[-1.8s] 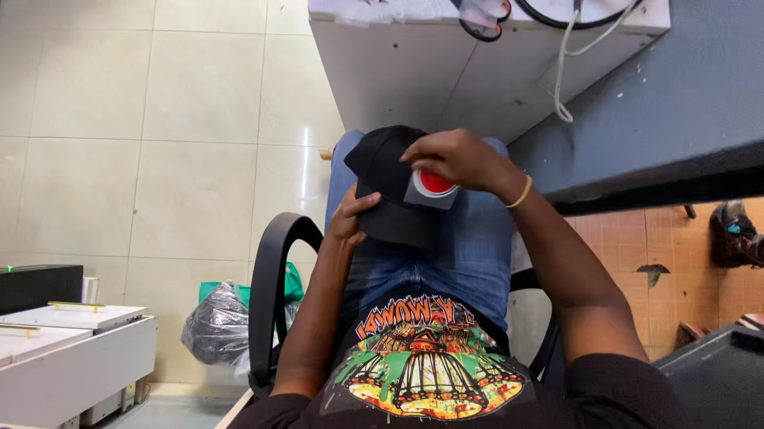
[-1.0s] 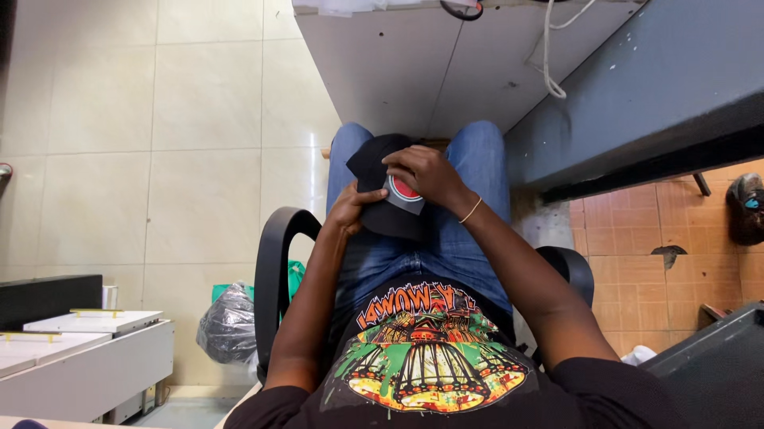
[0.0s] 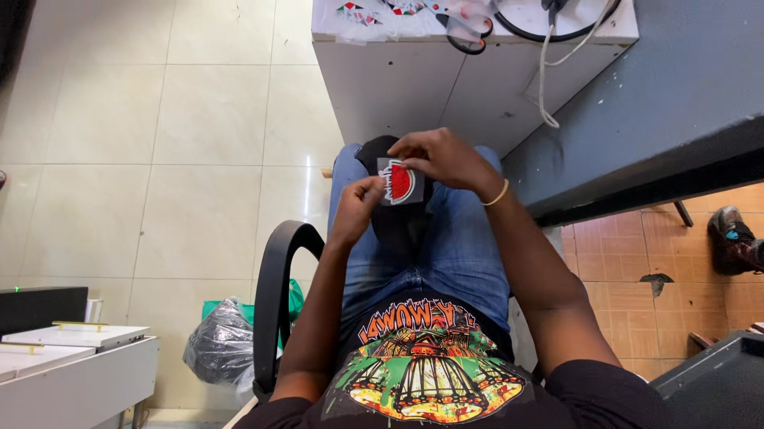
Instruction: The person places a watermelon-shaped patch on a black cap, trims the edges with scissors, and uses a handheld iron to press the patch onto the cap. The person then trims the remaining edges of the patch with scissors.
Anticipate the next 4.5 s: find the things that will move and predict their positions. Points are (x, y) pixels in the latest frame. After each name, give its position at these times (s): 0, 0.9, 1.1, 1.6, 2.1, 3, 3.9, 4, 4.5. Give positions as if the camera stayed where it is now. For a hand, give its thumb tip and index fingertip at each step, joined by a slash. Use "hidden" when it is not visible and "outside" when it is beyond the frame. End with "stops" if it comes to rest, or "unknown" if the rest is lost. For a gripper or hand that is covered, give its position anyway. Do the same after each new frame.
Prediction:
watermelon patch on clear film: (400, 181) (378, 176) (376, 176) (372, 176) (370, 176) (372, 174) (376, 177) (375, 174) (383, 158)
black and red scissors: (461, 26) (461, 26) (461, 26) (461, 26) (461, 26) (461, 26) (459, 38) (458, 100) (426, 238)
clear plastic film scrap: (466, 17) (453, 15) (452, 18) (450, 23) outside (617, 6) hidden hidden hidden
left hand: (388, 183)/(395, 190) (379, 185)/(382, 180) (377, 185)/(382, 181) (373, 185)/(379, 182) (372, 183)/(377, 181) (374, 182)/(379, 182) (377, 184)/(383, 188) (377, 177)/(384, 188) (387, 163)/(393, 171)
right hand: (400, 163)/(391, 152) (447, 35)/outside (442, 33)/(458, 8) (450, 37)/(452, 8) (491, 0)/outside (603, 56)/(623, 11) (476, 64)/(470, 39) (465, 124)/(464, 110) (428, 265)/(418, 249)

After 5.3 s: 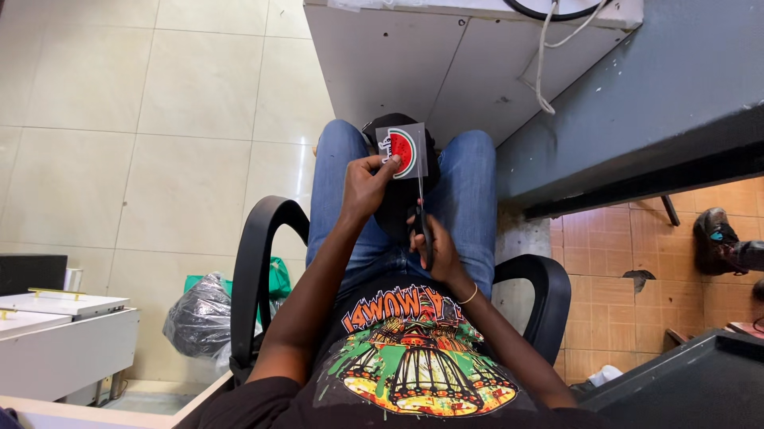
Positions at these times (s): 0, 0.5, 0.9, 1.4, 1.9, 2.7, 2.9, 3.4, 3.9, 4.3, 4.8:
black baseball cap: (400, 179) (400, 179) (400, 179) (400, 179) (400, 179) (400, 179) (400, 179) (400, 179) (400, 179) (400, 179) (378, 150)
watermelon patch on clear film: (401, 151) (400, 151) (404, 156) (408, 163) (409, 170) (372, 164) (371, 166) (378, 168) (376, 165) (376, 159) (413, 165)
black and red scissors: (423, 217) (422, 218) (421, 217) (425, 213) (437, 203) (538, 56) (580, 85) outside outside (422, 1) (422, 1)
left hand: (405, 156)/(407, 169) (401, 156)/(405, 171) (403, 162)/(405, 175) (406, 168)/(408, 176) (406, 176)/(408, 179) (374, 171)/(375, 177) (374, 173)/(377, 178) (375, 174)/(381, 177) (376, 173)/(378, 178) (374, 172)/(373, 173) (354, 162)/(346, 155)
right hand: (414, 234)/(408, 223) (412, 232)/(410, 227) (410, 230)/(409, 226) (413, 227)/(410, 223) (424, 216)/(419, 216) (530, 79)/(547, 60) (572, 106)/(587, 91) outside outside (387, 148)/(386, 145) (420, 172)/(421, 169)

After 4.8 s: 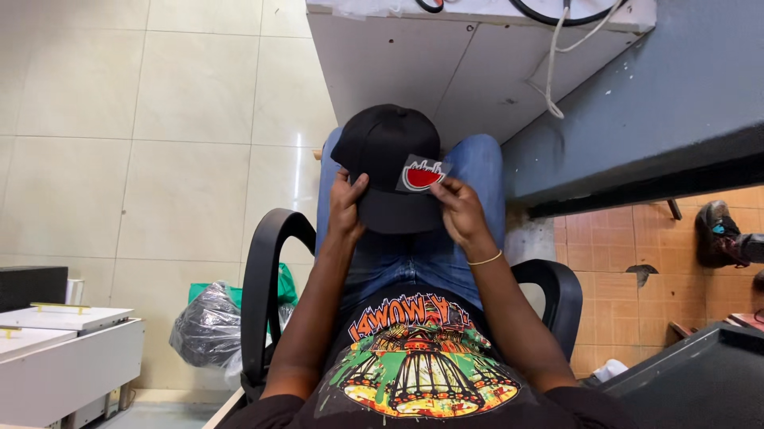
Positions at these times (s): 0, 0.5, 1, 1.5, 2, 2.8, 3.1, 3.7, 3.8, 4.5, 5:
black baseball cap: (389, 164) (398, 170) (398, 173) (400, 174) (400, 174) stops
left hand: (362, 174)/(353, 166) (388, 183)/(372, 163) (395, 187)/(366, 164) (397, 189)/(374, 168) (394, 186)/(380, 170) stops
right hand: (430, 183)/(431, 179) (417, 187)/(421, 190) (422, 190)/(434, 195) (427, 183)/(435, 190) (428, 186)/(433, 191) (431, 179)/(436, 189) stops

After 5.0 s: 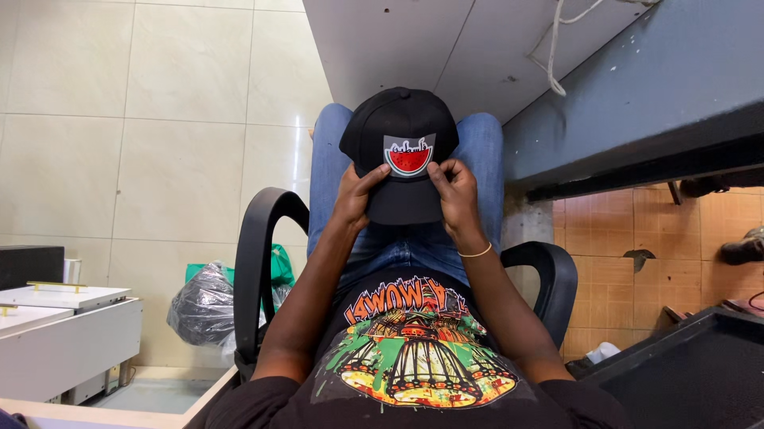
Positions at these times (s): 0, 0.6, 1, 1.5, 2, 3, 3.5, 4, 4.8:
black baseball cap: (400, 151) (399, 151) (399, 150) (397, 149) (397, 149) (393, 153) (345, 132) (331, 126) (331, 107)
watermelon patch on clear film: (408, 156) (408, 157) (407, 158) (407, 159) (406, 158) (411, 160) (374, 143) (366, 136) (369, 124)
left hand: (388, 165)/(377, 151) (389, 164)/(378, 149) (388, 164)/(377, 150) (387, 164)/(375, 149) (386, 163)/(375, 149) (388, 165)/(376, 149) (351, 153)/(334, 133) (340, 145)/(320, 123) (343, 132)/(318, 109)
right hand: (430, 162)/(435, 172) (431, 161)/(437, 171) (428, 161)/(436, 171) (428, 162)/(435, 173) (428, 162)/(435, 173) (430, 163)/(434, 176) (527, 33)/(544, 26) unknown

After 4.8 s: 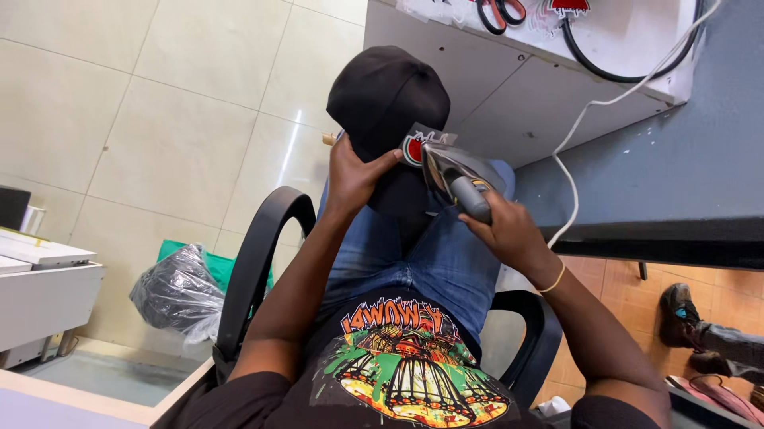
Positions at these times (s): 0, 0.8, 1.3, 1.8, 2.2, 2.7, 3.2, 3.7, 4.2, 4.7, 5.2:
black baseball cap: (389, 122) (390, 127) (380, 140) (375, 141) (379, 133) (377, 132) (380, 135) (388, 137) (392, 135) (398, 146) (403, 143)
small iron with grey handle: (456, 180) (447, 177) (444, 187) (436, 187) (436, 188) (429, 187) (430, 191) (428, 198) (430, 197) (438, 188) (442, 188)
left hand: (397, 149)/(375, 120) (403, 158)/(381, 124) (376, 155)/(389, 136) (335, 169)/(377, 148) (380, 234)/(389, 166) (382, 209)/(389, 180) (376, 198)/(387, 172) (375, 186)/(389, 161) (387, 188)/(402, 161) (400, 204)/(413, 168) (406, 195)/(410, 151)
right hand: (461, 216)/(479, 208) (454, 211)/(468, 204) (453, 221)/(465, 211) (446, 222)/(459, 215) (448, 219)/(463, 219) (441, 215)/(455, 220) (441, 217)/(455, 224) (429, 227)/(446, 226) (431, 224)/(447, 228) (452, 207)/(462, 219) (456, 210)/(466, 221)

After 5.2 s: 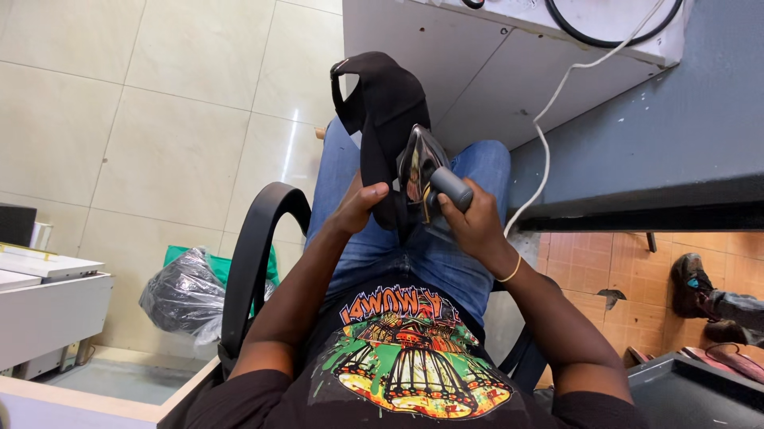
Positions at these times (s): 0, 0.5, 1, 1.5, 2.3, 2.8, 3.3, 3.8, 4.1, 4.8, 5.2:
black baseball cap: (384, 131) (389, 137) (387, 135) (383, 126) (378, 123) (379, 121) (364, 122) (363, 119) (365, 118) (365, 124) (367, 133)
watermelon patch on clear film: hidden hidden hidden hidden (412, 131) (412, 130) (391, 134) (392, 134) (396, 132) (392, 133) (390, 135)
small iron with grey handle: (429, 174) (431, 178) (431, 176) (428, 168) (420, 172) (421, 172) (414, 177) (414, 180) (416, 173) (421, 171) (422, 174)
left hand: (392, 183)/(394, 138) (398, 186)/(399, 139) (398, 185)/(399, 138) (388, 172)/(390, 130) (370, 168)/(381, 135) (370, 172)/(381, 141) (337, 160)/(359, 139) (332, 151)/(357, 132) (336, 164)/(358, 146) (380, 197)/(378, 175) (374, 195)/(370, 163)
right hand: (444, 195)/(456, 205) (440, 195)/(456, 208) (441, 192)/(456, 208) (437, 184)/(452, 201) (424, 189)/(442, 204) (425, 191)/(442, 203) (410, 200)/(428, 198) (410, 203)/(429, 204) (414, 196)/(433, 196) (417, 192)/(437, 195) (418, 196)/(440, 199)

